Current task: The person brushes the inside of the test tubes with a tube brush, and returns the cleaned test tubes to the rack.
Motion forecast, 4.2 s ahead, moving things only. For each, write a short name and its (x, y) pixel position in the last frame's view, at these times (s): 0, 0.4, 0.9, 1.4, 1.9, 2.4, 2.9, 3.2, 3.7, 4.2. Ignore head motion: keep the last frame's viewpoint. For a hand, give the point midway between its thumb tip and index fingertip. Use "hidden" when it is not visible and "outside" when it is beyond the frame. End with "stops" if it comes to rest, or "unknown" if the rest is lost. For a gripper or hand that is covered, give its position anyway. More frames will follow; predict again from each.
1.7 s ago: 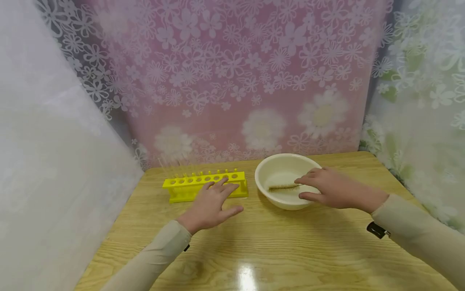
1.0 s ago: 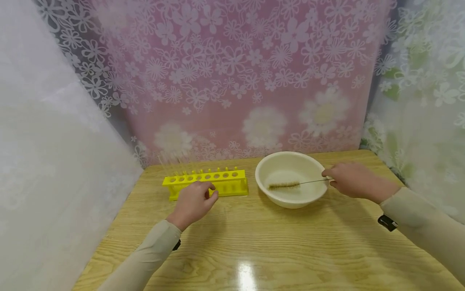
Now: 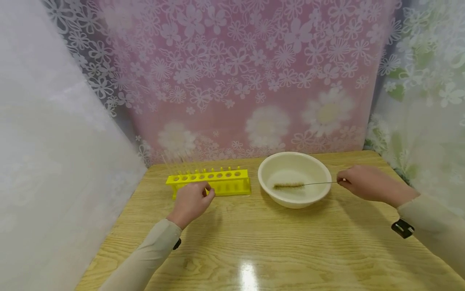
wire test tube brush: (306, 184) (304, 180) (302, 176) (303, 175) (304, 176) (306, 175) (306, 175) (306, 175) (307, 174) (310, 172)
clear glass test tube: (198, 167) (198, 167) (198, 167) (198, 167) (197, 166) (197, 163) (193, 152) (196, 152) (211, 158) (229, 164)
left hand: (218, 192) (209, 184) (202, 172) (205, 177) (207, 175) (204, 168) (202, 153) (206, 152) (223, 152) (243, 162)
right hand: (342, 187) (338, 183) (338, 179) (341, 178) (343, 178) (345, 179) (344, 179) (345, 179) (346, 178) (350, 177)

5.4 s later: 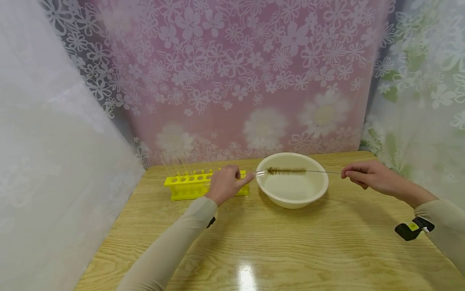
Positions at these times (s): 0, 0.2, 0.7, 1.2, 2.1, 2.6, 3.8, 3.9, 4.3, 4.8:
wire test tube brush: (305, 171) (305, 173) (305, 176) (305, 178) (284, 179) (270, 181) (265, 183) (265, 182) (263, 183) (260, 184)
clear glass test tube: (238, 175) (239, 176) (239, 178) (242, 182) (248, 182) (250, 183) stops
left hand: (251, 179) (252, 180) (254, 181) (256, 183) (262, 184) (265, 186) (266, 186) stops
right hand: (347, 174) (346, 175) (346, 180) (347, 178) (323, 176) (308, 178) (304, 182) (304, 182) (303, 181) (298, 184)

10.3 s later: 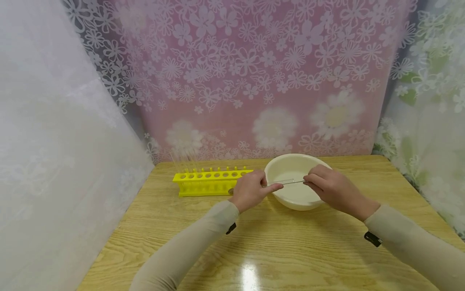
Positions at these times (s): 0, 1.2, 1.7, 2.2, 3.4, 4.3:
wire test tube brush: (268, 186) (267, 186) (268, 188) (267, 188) (283, 191) (311, 185)
clear glass test tube: (262, 186) (260, 187) (261, 188) (262, 188) (263, 190) (252, 189)
left hand: (278, 187) (276, 188) (277, 190) (278, 191) (277, 194) (266, 191)
right hand: (309, 184) (307, 187) (311, 188) (307, 195) (324, 193) (353, 181)

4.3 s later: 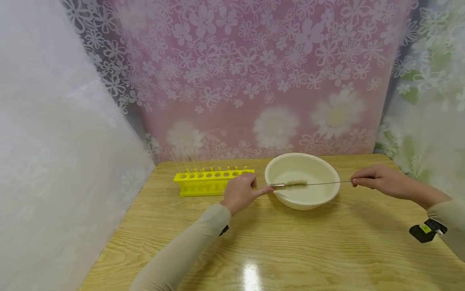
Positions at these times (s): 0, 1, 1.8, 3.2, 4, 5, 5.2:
wire test tube brush: (312, 184) (290, 185) (264, 185) (266, 187) (265, 189) (283, 190) (293, 189)
right hand: (355, 180) (329, 179) (301, 182) (309, 187) (305, 197) (323, 194) (333, 192)

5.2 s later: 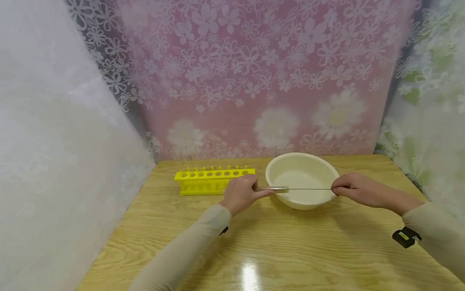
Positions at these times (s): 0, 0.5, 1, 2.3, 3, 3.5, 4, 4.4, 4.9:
wire test tube brush: (294, 189) (306, 188) (301, 184) (279, 189) (312, 182) (281, 187) (267, 187) (270, 189) (291, 187)
right hand: (334, 192) (348, 189) (342, 184) (324, 193) (353, 182) (321, 188) (307, 189) (310, 190) (330, 185)

